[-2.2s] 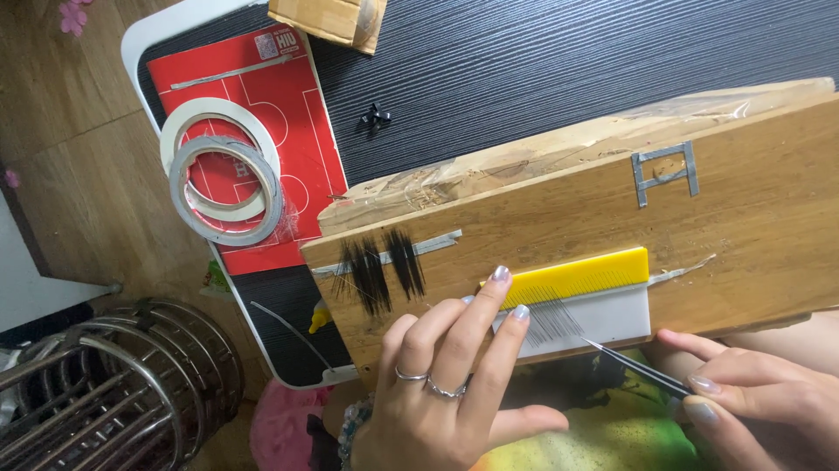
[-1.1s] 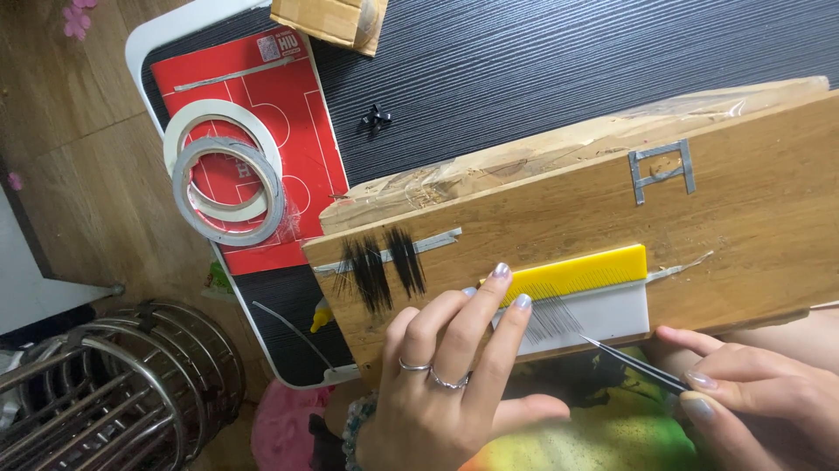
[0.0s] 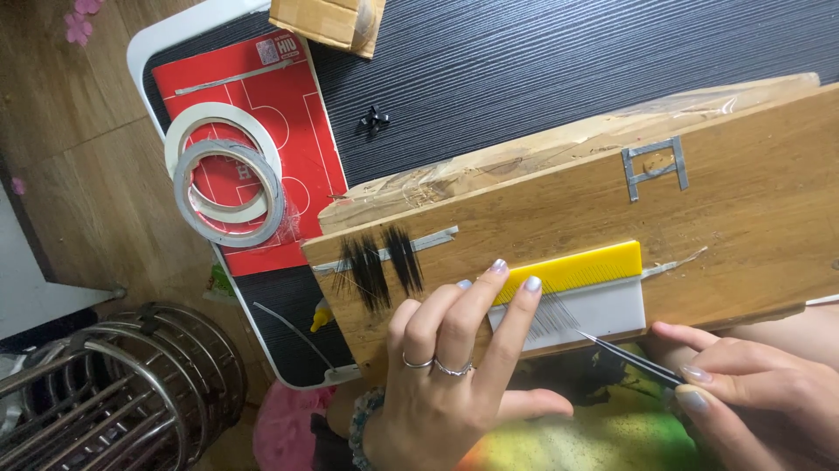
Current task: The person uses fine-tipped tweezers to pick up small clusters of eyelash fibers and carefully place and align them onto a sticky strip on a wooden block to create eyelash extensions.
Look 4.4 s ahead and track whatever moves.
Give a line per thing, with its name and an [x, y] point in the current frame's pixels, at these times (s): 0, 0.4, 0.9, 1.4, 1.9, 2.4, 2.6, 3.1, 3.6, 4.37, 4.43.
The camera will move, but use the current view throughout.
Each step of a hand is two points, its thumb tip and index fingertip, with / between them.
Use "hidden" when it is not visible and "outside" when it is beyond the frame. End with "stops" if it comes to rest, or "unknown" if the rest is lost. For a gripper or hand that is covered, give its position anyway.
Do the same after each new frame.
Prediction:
black fine-tipped tweezers: [654, 370] [654, 371] [658, 373] [660, 370] [639, 363] [631, 358] [629, 357] [627, 356] [624, 357] [652, 364] [653, 365]
left hand: [591, 413]/[531, 287] [590, 411]/[528, 287] [591, 406]/[524, 286] [589, 402]/[525, 287] [593, 397]/[527, 286] [589, 393]/[527, 285] [589, 394]/[529, 286] [588, 395]/[527, 288] [593, 393]/[527, 288] [596, 398]/[541, 294] [597, 398]/[550, 297]
right hand: [691, 396]/[691, 385] [690, 396]/[693, 388] [700, 399]/[700, 378] [705, 399]/[709, 374] [669, 398]/[675, 360] [658, 395]/[665, 351] [649, 393]/[660, 358] [643, 392]/[662, 354] [637, 389]/[651, 349] [674, 399]/[688, 370] [677, 400]/[686, 369]

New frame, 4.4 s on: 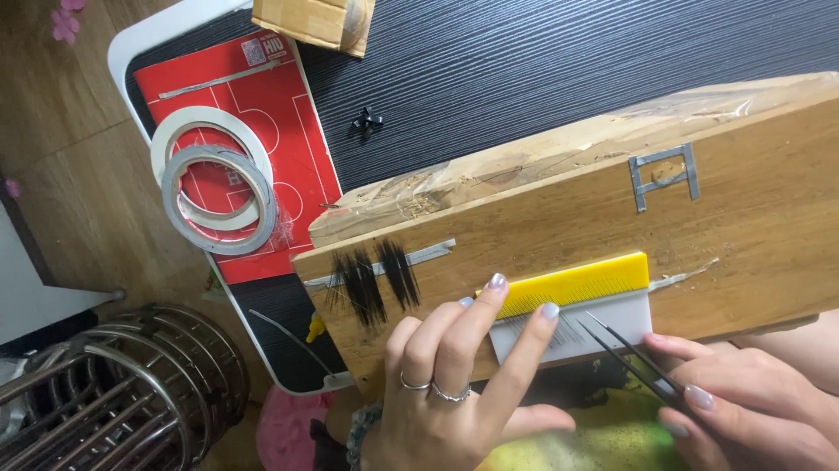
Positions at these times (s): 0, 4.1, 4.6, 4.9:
black fine-tipped tweezers: [654, 379] outside [815, 371] [828, 372]
right hand: [679, 415]/[689, 387] outside [790, 326]/[807, 344] [793, 330]/[810, 345]

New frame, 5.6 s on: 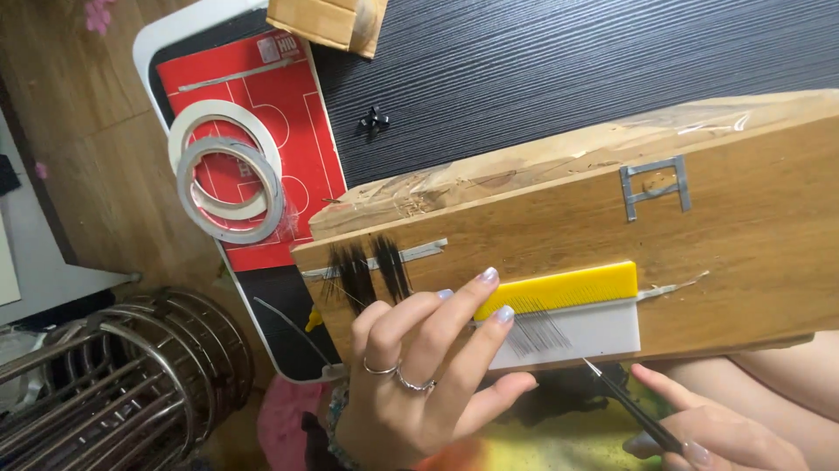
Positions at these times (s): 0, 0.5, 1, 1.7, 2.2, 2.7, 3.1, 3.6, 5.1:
black fine-tipped tweezers: [649, 424] [649, 424] [649, 423] [648, 422] [646, 425] [644, 426] [694, 429] [547, 405] [448, 380]
left hand: [535, 373]/[496, 321] [528, 369]/[494, 317] [531, 369]/[498, 316] [532, 370]/[499, 317] [555, 393]/[532, 319] [570, 414]/[552, 317] outside/[510, 361] [327, 455]/[359, 434] [380, 437]/[371, 448]
right hand: [688, 441]/[631, 435] [667, 440]/[631, 435] [686, 442]/[674, 466] [675, 447]/[665, 463] [680, 455]/[658, 446] [676, 447]/[655, 446] [735, 461]/[675, 432] [547, 428]/[565, 402] [443, 372]/[446, 376]

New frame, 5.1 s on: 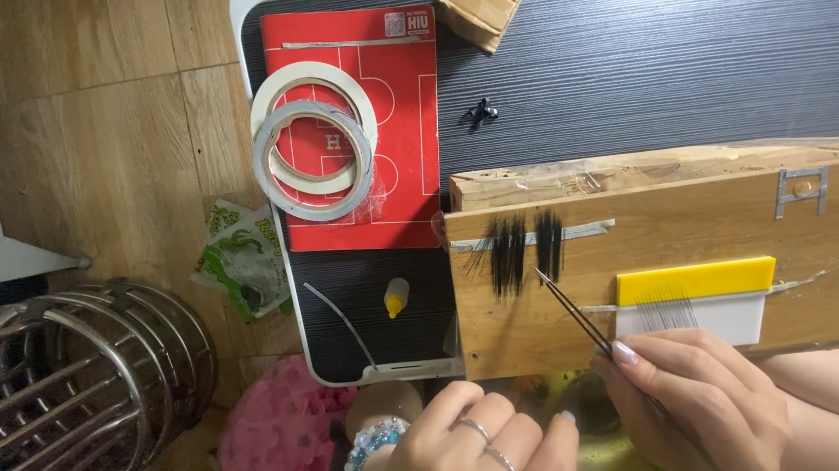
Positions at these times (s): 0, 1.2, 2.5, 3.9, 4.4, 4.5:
black fine-tipped tweezers: [616, 356] outside [745, 400] [741, 401] [734, 407] [748, 403]
left hand: [565, 409]/[554, 421] [674, 470]/[614, 399] [714, 346]/[683, 301] [720, 349]/[684, 301] [715, 348]/[684, 301] [721, 349]/[685, 301]
right hand: [598, 351]/[624, 349] outside [769, 429]/[793, 413] [779, 431]/[795, 408] [778, 429]/[787, 436] [784, 430]/[801, 413]

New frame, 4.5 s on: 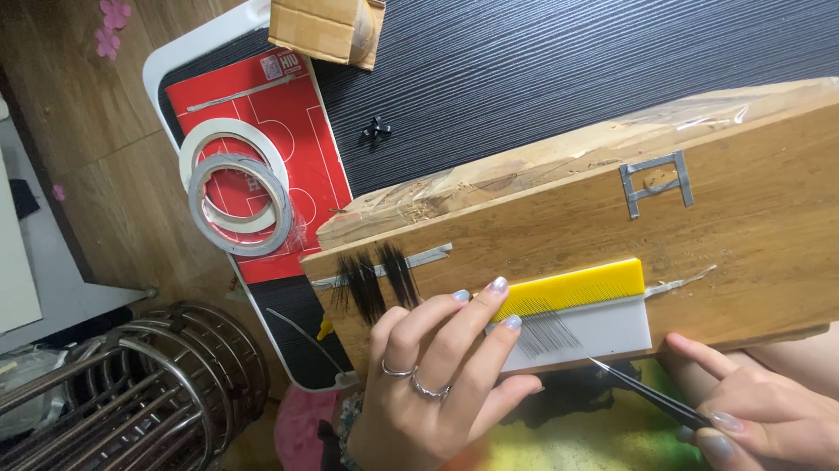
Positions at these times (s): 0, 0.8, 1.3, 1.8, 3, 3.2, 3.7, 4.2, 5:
left hand: [542, 377]/[509, 328] [541, 376]/[509, 328] [578, 407]/[532, 320] [582, 422]/[528, 309] [580, 420]/[525, 311] [579, 419]/[525, 311] [577, 422]/[523, 313] [572, 424]/[527, 314] [578, 421]/[522, 311]
right hand: [716, 433]/[711, 421] [704, 423]/[711, 405] [703, 424]/[703, 398] [702, 420]/[706, 401] [705, 420]/[710, 403] [708, 420]/[719, 411] [714, 420]/[731, 419] [719, 420]/[727, 415] [710, 416]/[712, 403]

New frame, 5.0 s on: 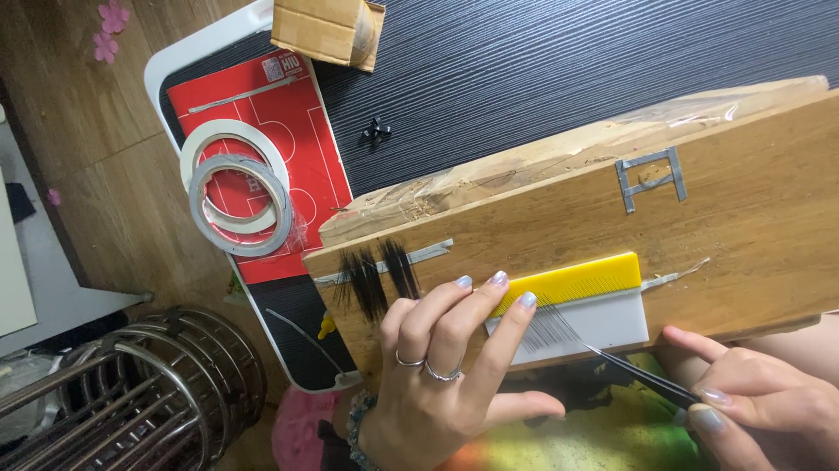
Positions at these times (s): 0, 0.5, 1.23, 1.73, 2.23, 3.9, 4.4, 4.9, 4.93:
black fine-tipped tweezers: [666, 389] [666, 389] [667, 388] [667, 387] [672, 388] [452, 386] [612, 367] [645, 379] [645, 391]
left hand: [579, 411]/[523, 305] [578, 412]/[534, 309] [582, 411]/[532, 305] [579, 411]/[551, 313] [575, 440]/[570, 331] unknown
right hand: [707, 408]/[708, 395] [707, 408]/[708, 395] [707, 410]/[712, 396] [703, 409]/[709, 398] [717, 412]/[727, 399] [451, 379]/[453, 375] [614, 372]/[635, 379] [619, 360]/[656, 353] [612, 369]/[641, 354]

